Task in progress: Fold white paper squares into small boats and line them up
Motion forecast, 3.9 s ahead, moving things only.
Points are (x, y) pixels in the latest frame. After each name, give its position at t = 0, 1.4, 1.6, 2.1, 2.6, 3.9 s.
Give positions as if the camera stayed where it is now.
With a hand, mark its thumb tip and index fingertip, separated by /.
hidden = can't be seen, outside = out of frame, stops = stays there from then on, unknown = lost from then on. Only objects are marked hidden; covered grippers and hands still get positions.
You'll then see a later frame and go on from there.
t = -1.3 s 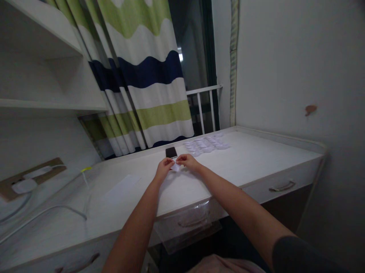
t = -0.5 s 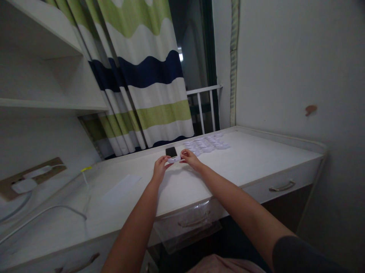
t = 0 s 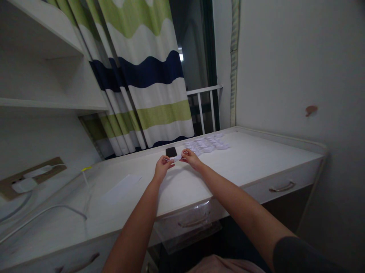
right hand: (180, 154)/(183, 154) (177, 160)/(178, 155) (177, 160)/(178, 156) (177, 162)/(177, 157) stops

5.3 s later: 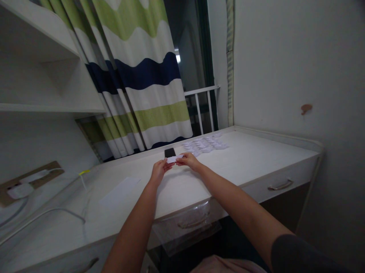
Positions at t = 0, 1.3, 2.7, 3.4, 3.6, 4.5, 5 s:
left hand: (168, 158)/(170, 160) (165, 158)/(169, 156) (176, 166)/(174, 162) (176, 165)/(172, 163) (176, 165)/(172, 164) (172, 164)/(170, 163) (172, 164)/(171, 163)
right hand: (175, 160)/(176, 159) (179, 152)/(178, 157) (175, 163)/(174, 159) stops

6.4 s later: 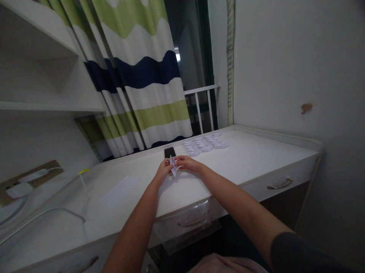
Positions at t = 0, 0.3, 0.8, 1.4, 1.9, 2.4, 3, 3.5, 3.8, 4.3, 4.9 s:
white folded paper boat: (173, 166) (174, 165) (174, 165) (173, 163) (173, 165) (177, 158) (178, 152) (192, 139) (203, 133) (215, 129) (222, 132)
left hand: (174, 166)/(172, 163) (173, 165)/(172, 163) (174, 164)/(172, 162) (173, 163)/(171, 161) (172, 165)/(172, 162) (172, 162)/(170, 161) (172, 154)/(170, 154) (187, 141)/(185, 141) (197, 135)/(197, 135) (209, 131)/(209, 130) (216, 134)/(217, 134)
right hand: (175, 165)/(173, 161) (175, 164)/(173, 161) (175, 164)/(173, 160) (175, 163)/(174, 160) (176, 157)/(176, 158) (181, 151)/(182, 153) (184, 146)/(186, 148) (199, 135)/(200, 136) (210, 129)/(210, 130) (221, 125)/(222, 125) (226, 130)/(227, 129)

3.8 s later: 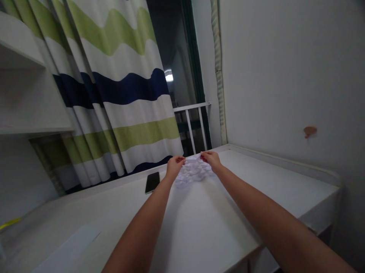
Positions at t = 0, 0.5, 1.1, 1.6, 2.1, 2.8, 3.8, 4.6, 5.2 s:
white folded paper boat: (193, 159) (207, 151) (215, 153) (215, 156) (215, 156) (214, 157) stops
left hand: (185, 161)/(185, 160) (200, 153)/(201, 153) (209, 156)/(210, 156) (209, 158)/(211, 159) (209, 157)/(210, 158) (209, 160)/(208, 159) (208, 157)/(207, 158) (193, 154)/(194, 154) (157, 173)/(157, 172)
right hand: (201, 153)/(201, 155) (214, 146)/(214, 147) (220, 151)/(220, 151) (220, 154)/(220, 154) (219, 154)/(220, 154) (219, 155)/(220, 155) (219, 154)/(219, 154) (215, 151)/(215, 151) (187, 157)/(187, 158)

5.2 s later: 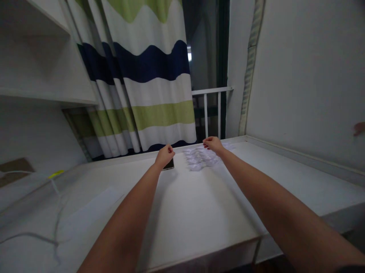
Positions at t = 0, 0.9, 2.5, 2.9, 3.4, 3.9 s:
white paper sheet: (91, 211) (91, 211) (102, 188) (157, 175) (163, 174) (162, 177)
left hand: (173, 153)/(173, 153) (153, 184)/(155, 184) (113, 174)/(116, 177) (144, 162)/(146, 163) (155, 174)/(155, 174) (155, 177)/(155, 176)
right hand: (203, 142)/(203, 143) (172, 175)/(172, 177) (170, 176)/(172, 177) (172, 167)/(171, 170) (172, 171)/(174, 171) (173, 175)/(174, 171)

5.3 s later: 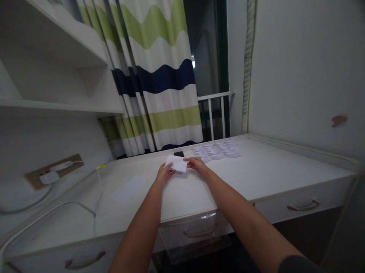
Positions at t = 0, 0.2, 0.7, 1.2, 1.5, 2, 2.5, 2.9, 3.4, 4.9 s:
white paper sheet: (176, 163) (176, 162) (183, 168) (183, 167) stops
left hand: (173, 163)/(170, 161) (173, 163)/(172, 163) (182, 168)/(180, 165) (184, 167)/(183, 169) (181, 166)/(181, 167) (180, 166)/(180, 166) (180, 166)/(180, 167) (180, 167)/(180, 168) (182, 167)/(181, 168) (178, 166)/(179, 168)

